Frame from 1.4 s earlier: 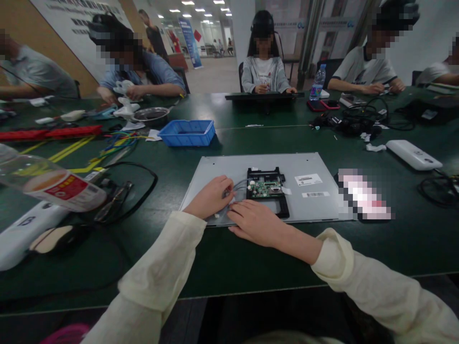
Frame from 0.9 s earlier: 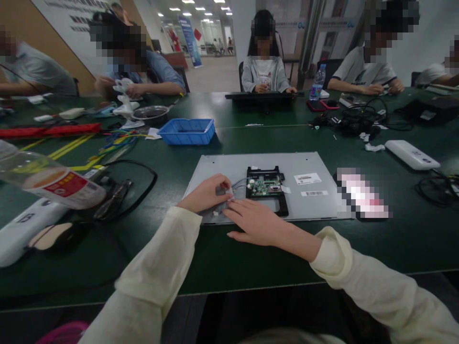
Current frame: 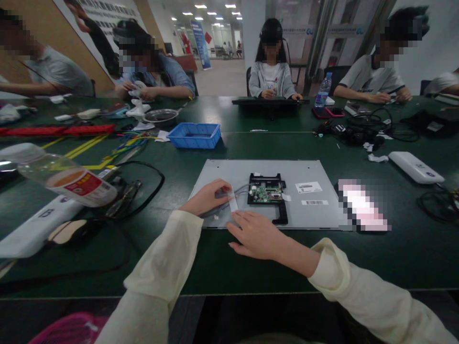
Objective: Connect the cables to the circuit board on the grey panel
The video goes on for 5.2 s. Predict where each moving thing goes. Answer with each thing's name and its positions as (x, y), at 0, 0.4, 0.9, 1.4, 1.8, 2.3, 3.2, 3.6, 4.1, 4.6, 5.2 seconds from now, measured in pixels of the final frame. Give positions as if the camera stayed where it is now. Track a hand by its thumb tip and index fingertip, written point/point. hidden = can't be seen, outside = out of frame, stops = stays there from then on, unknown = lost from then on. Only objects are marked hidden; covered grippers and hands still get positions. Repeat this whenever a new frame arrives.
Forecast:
long white tape strip: (233, 203) (232, 203) (229, 197) (229, 197) (231, 199) (228, 192) hidden hidden hidden (229, 184) (223, 182)
small white tape piece: (286, 198) (286, 198) (286, 198) (286, 198) (287, 196) (300, 182) stops
left hand: (232, 198)/(233, 192) (230, 193)/(232, 192) (220, 183)/(224, 180) (227, 190)/(232, 182) (228, 190)/(232, 187) (216, 180)/(218, 180) (259, 176)/(260, 174) (259, 168)/(259, 171) (248, 164)/(252, 163) (229, 188)/(228, 177) (230, 177)/(237, 162)
right hand: (230, 245)/(229, 227) (231, 238)/(228, 227) (242, 222)/(234, 219) (288, 176)/(281, 176) (288, 198)/(286, 193) (304, 182)/(305, 181) (262, 203)/(255, 195) stops

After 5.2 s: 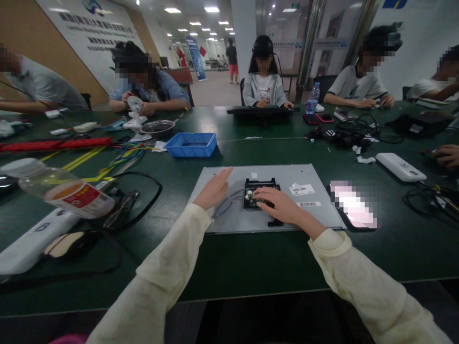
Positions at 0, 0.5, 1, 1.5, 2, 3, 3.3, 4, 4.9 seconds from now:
left hand: (227, 183)/(233, 169) (257, 191)/(255, 178) (255, 192)/(254, 181) (255, 186)/(252, 173) (253, 185)/(252, 176) (253, 185)/(252, 178) (253, 184)/(252, 177) (252, 185)/(248, 175) (251, 189)/(248, 175)
right hand: (259, 206)/(251, 199) (285, 181)/(277, 177) (292, 187)/(289, 183) (293, 189)/(291, 186) (291, 188)/(290, 188) (296, 188)/(292, 184) (297, 185)/(294, 180) (254, 179)/(254, 180) (255, 181)/(254, 184)

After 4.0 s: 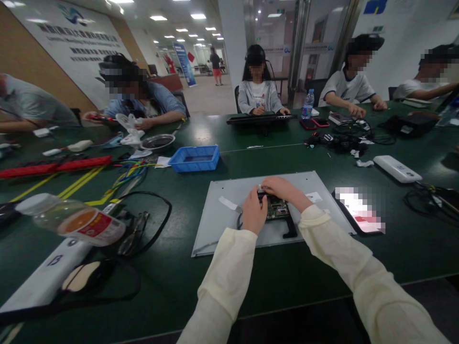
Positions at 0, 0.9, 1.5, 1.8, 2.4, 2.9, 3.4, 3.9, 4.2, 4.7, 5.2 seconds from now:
small white tape piece: hidden hidden hidden (305, 196) (303, 199) (294, 208) stops
left hand: (264, 197)/(259, 186) (263, 200)/(259, 187) (264, 199)/(257, 184) (273, 201)/(275, 189) (289, 210)/(288, 206) (280, 210)/(287, 202) (286, 215)/(294, 211) (287, 217)/(295, 212) (287, 216)/(294, 212) (284, 215)/(289, 209) (226, 196)/(226, 189)
right hand: (264, 190)/(263, 190) (266, 192)/(265, 194) (283, 189)/(276, 186) (310, 192)/(307, 188) (309, 198)/(306, 198) (296, 206)/(294, 204) (295, 205)/(292, 204) (294, 207)/(291, 206) (296, 208)/(293, 208) (299, 201)/(295, 201) (294, 204)/(290, 205)

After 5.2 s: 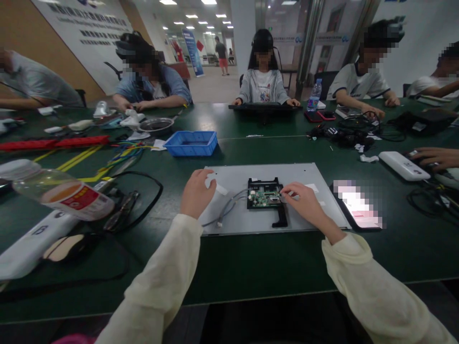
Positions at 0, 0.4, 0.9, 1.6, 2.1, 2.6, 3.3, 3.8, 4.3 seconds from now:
long white tape strip: (220, 189) (219, 188) (226, 186) (232, 200) (235, 205) (235, 204) (236, 207) stops
left hand: (214, 181)/(215, 173) (215, 186)/(213, 179) (219, 179)/(219, 175) (230, 193)/(233, 189) (234, 202)/(236, 200) (235, 205)/(236, 198) (233, 199)/(234, 198) (233, 205)/(234, 198) (233, 197)/(234, 197)
right hand: (286, 194)/(281, 195) (284, 197)/(280, 197) (269, 201)/(261, 198) (237, 239)/(234, 218) (236, 239)/(234, 218) (236, 240)/(233, 220) (237, 240)/(237, 227) (240, 238)/(239, 230) (241, 238)/(239, 231)

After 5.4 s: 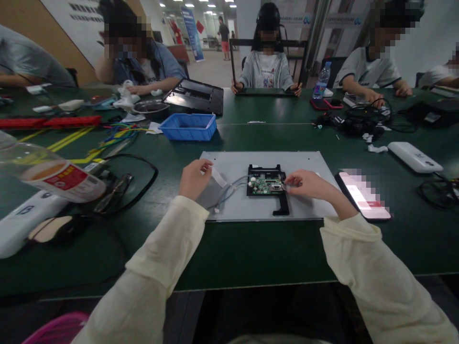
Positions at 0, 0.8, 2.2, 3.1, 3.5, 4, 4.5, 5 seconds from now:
small white tape piece: (286, 186) (301, 178) hidden hidden hidden hidden hidden hidden
small white tape piece: (255, 165) (255, 165) (289, 165) hidden hidden hidden hidden (290, 169)
left hand: (211, 170)/(214, 166) (259, 200)/(266, 184) (257, 198)/(265, 185) (262, 176)/(256, 161) (263, 181)/(258, 166) stops
right hand: (289, 190)/(285, 185) (301, 169)/(299, 166) (295, 167)/(288, 164) (285, 170)/(281, 165) (285, 170)/(280, 166) (285, 171)/(278, 167) (288, 170)/(282, 170) (286, 171)/(283, 167)

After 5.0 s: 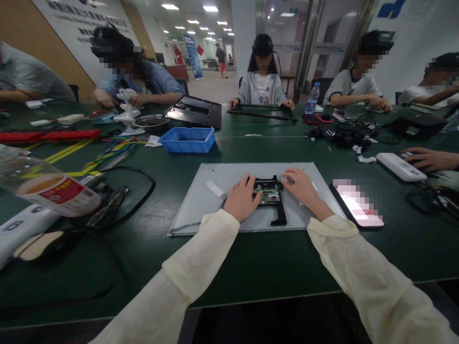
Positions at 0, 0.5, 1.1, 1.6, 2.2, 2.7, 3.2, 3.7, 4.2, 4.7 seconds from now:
small white tape piece: hidden hidden hidden hidden hidden hidden hidden (294, 187) (293, 188) (281, 193)
small white tape piece: (288, 180) (289, 179) (279, 175) (273, 174) (257, 171) hidden hidden hidden hidden hidden
left hand: (261, 192)/(257, 178) (261, 192)/(256, 178) (259, 192)/(255, 178) (258, 192)/(255, 179) (257, 192)/(253, 179) (257, 192)/(253, 178) (259, 192)/(258, 176) (271, 205)/(277, 191) stops
right hand: (284, 181)/(281, 177) (284, 178)/(282, 182) (279, 178)/(275, 174) (271, 177)/(269, 177) (258, 172)/(256, 170) (258, 180)/(253, 180) (286, 176)/(281, 172) (299, 189)/(295, 184) (295, 188)/(292, 185) (284, 193)/(282, 193)

